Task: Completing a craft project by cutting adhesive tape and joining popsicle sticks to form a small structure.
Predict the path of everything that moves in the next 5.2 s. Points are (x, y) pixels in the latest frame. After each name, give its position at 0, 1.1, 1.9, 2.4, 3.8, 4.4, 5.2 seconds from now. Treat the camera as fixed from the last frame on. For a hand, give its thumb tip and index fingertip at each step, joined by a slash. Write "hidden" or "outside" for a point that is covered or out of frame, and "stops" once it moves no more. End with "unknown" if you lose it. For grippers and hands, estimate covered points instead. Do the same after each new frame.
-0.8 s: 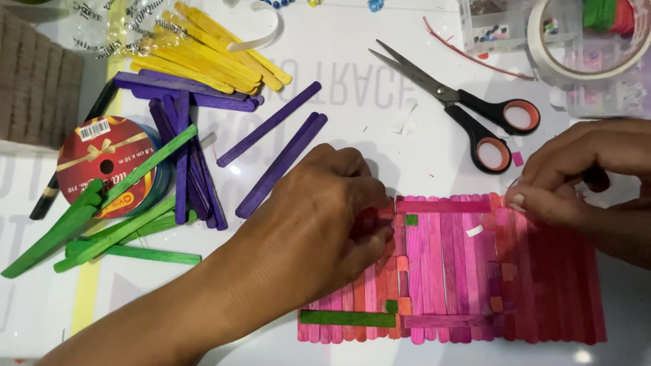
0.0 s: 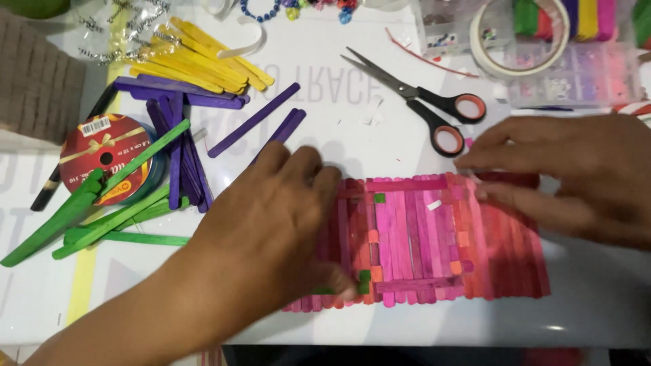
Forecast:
pink and red three-panel popsicle stick structure: (417, 240) (438, 210) (452, 100) (414, 127) (416, 113) (414, 116) (423, 112)
left hand: (351, 292)/(327, 193) (339, 192)/(346, 165) (379, 216)/(377, 59) (385, 292)/(373, 59) (379, 286)/(356, 76) (299, 275)/(362, 102) (410, 266)/(356, 87)
right hand: (485, 192)/(460, 162) (511, 209)/(492, 130) (531, 98)/(559, 84) (483, 236)/(463, 110) (435, 241)/(444, 177) (440, 243)/(435, 158) (429, 243)/(439, 159)

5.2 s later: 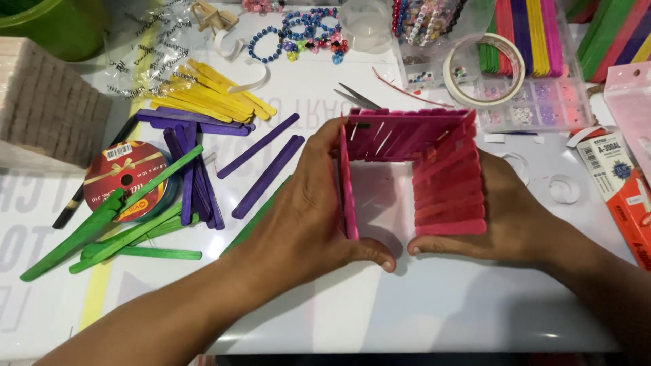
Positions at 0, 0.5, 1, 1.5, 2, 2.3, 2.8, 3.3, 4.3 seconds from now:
pink and red three-panel popsicle stick structure: (402, 140) (401, 142) (411, 143) (420, 144) (417, 145) (417, 146) (420, 146) (421, 144) (416, 127)
left hand: (396, 275)/(343, 120) (397, 275)/(341, 122) (396, 239)/(349, 127) (373, 232)/(356, 132) (373, 243)/(351, 126) (374, 243)/(351, 130) (370, 243)/(353, 132) (370, 240)/(354, 127) (388, 235)/(341, 125)
right hand: (415, 256)/(420, 180) (407, 255)/(434, 226) (409, 253)/(421, 205) (414, 245)/(420, 132) (411, 248)/(420, 139) (409, 247)/(418, 149) (409, 247)/(416, 169) (409, 248)/(417, 187) (424, 241)/(430, 186)

